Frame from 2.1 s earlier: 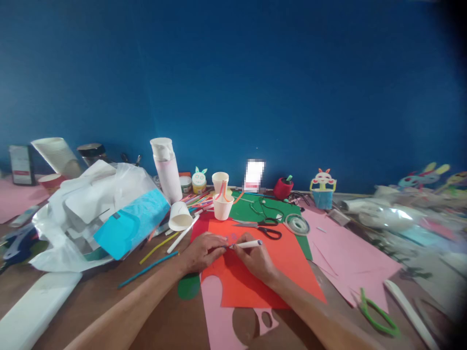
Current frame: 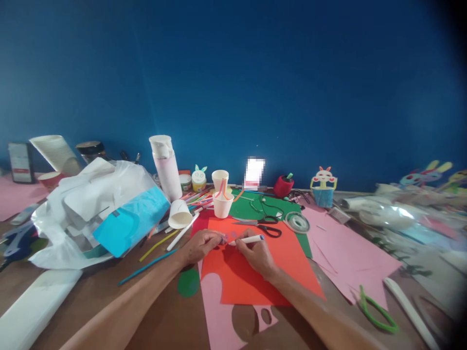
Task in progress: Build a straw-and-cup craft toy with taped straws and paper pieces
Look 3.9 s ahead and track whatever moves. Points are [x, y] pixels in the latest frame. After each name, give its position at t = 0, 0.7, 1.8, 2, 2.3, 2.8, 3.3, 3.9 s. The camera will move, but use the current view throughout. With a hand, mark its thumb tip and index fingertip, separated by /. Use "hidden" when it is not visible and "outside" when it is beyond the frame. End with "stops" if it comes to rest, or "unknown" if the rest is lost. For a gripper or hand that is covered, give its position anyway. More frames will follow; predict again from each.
white marker pen: [248, 240] [246, 241] [264, 229] [263, 230] [262, 230] [260, 231] [260, 231] [264, 232]
right hand: [238, 239]/[240, 244] [236, 242]/[239, 246] [256, 225]/[253, 225] [254, 226]/[252, 226] [252, 228]/[250, 228] [251, 228]/[249, 229] [250, 228]/[248, 230] [255, 226]/[251, 224]

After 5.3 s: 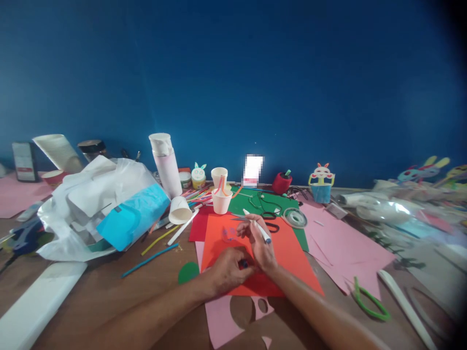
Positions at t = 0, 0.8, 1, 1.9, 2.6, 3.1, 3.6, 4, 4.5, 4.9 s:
white marker pen: [260, 229] [266, 222] [265, 222] [254, 227] [226, 214] stops
blue marker cap: [243, 262] [248, 269] [249, 269] [227, 242] [219, 232] [220, 234] [194, 211] [217, 233] [218, 237] [218, 237]
small pink paper cutout: [225, 232] [225, 232] [225, 232] hidden [234, 233] [236, 236] [244, 229] [233, 235] stops
left hand: [256, 268]/[257, 268] [259, 274]/[253, 269] [259, 276]/[252, 272] [237, 242]/[236, 245] [234, 230]/[232, 236] [235, 233]/[236, 241] [204, 207]/[206, 206] [230, 234]/[230, 237] [230, 238]/[234, 241] [230, 239]/[232, 242]
right hand: [252, 222]/[247, 219] [257, 216]/[256, 212] [256, 217]/[255, 214] [259, 230]/[246, 221] [247, 229]/[241, 229] [241, 234]/[240, 239] [247, 227]/[245, 231] [242, 235]/[239, 239] [240, 237]/[239, 241] [238, 239]/[236, 243]

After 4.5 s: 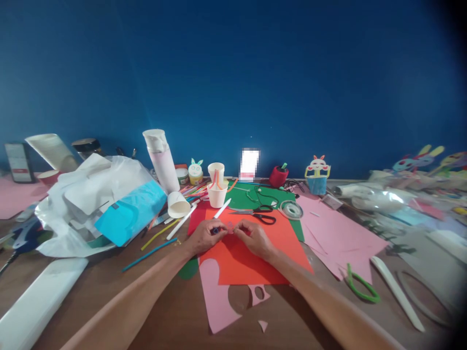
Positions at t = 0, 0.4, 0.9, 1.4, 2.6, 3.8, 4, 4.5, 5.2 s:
blue marker cap: [215, 230] [215, 231] [203, 219] [202, 217] [212, 226] [215, 231] stops
black-handled scissors: [254, 213] [254, 213] [250, 213] [250, 214] [263, 220] stops
small pink paper cutout: [231, 229] [230, 230] [216, 215] [215, 213] [227, 227] [231, 230] stops
left hand: [227, 232]/[231, 234] [227, 232]/[229, 235] [214, 216]/[216, 217] [212, 215]/[213, 219] [224, 225]/[224, 230] [227, 230]/[228, 234] stops
right hand: [237, 230]/[236, 234] [235, 232]/[234, 235] [253, 216]/[249, 213] [256, 215]/[256, 217] [241, 222]/[237, 225] [235, 230]/[234, 235] stops

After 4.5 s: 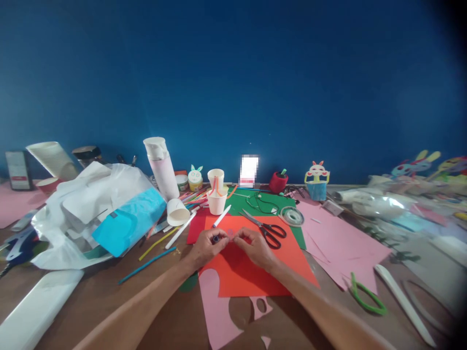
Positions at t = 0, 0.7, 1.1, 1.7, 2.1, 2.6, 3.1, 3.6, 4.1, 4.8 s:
left hand: [228, 239]/[228, 243] [227, 239]/[227, 244] [227, 239]/[228, 243] [227, 239]/[228, 244] [228, 239]/[227, 243] [228, 239]/[228, 245] [228, 239]/[228, 245] [228, 239]/[228, 245] [227, 237]/[228, 242] [217, 227]/[219, 229]

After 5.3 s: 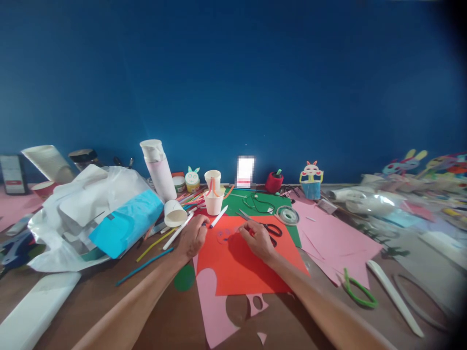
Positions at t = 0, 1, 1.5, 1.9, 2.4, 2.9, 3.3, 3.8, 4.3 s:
left hand: [204, 225]/[210, 224] [206, 233]/[210, 233] [207, 232]/[212, 230] [227, 244]/[232, 239] [227, 244]/[228, 240] [226, 243]/[227, 244] stops
right hand: [243, 228]/[241, 233] [243, 229]/[240, 233] [244, 229]/[240, 234] [239, 233]/[237, 238] [234, 239]/[234, 245] stops

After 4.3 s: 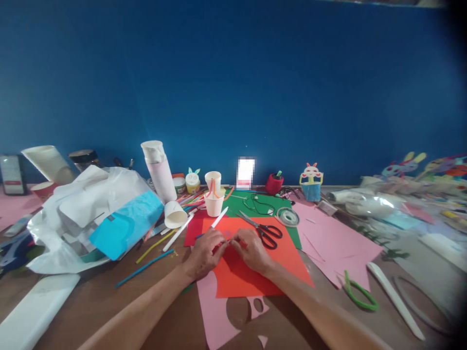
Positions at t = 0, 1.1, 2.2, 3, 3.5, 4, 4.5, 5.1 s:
left hand: [227, 244]/[227, 247] [226, 243]/[228, 248] [211, 227]/[215, 230] [204, 218]/[207, 219] [211, 225]/[214, 224] [209, 221]/[212, 222] [202, 202]/[206, 198] [205, 207]/[208, 198]
right hand: [234, 241]/[233, 245] [233, 241]/[233, 245] [244, 230]/[243, 234] [242, 232]/[246, 235] [231, 235]/[231, 228] [230, 239]/[230, 233] [234, 234]/[233, 237] [234, 235]/[234, 236]

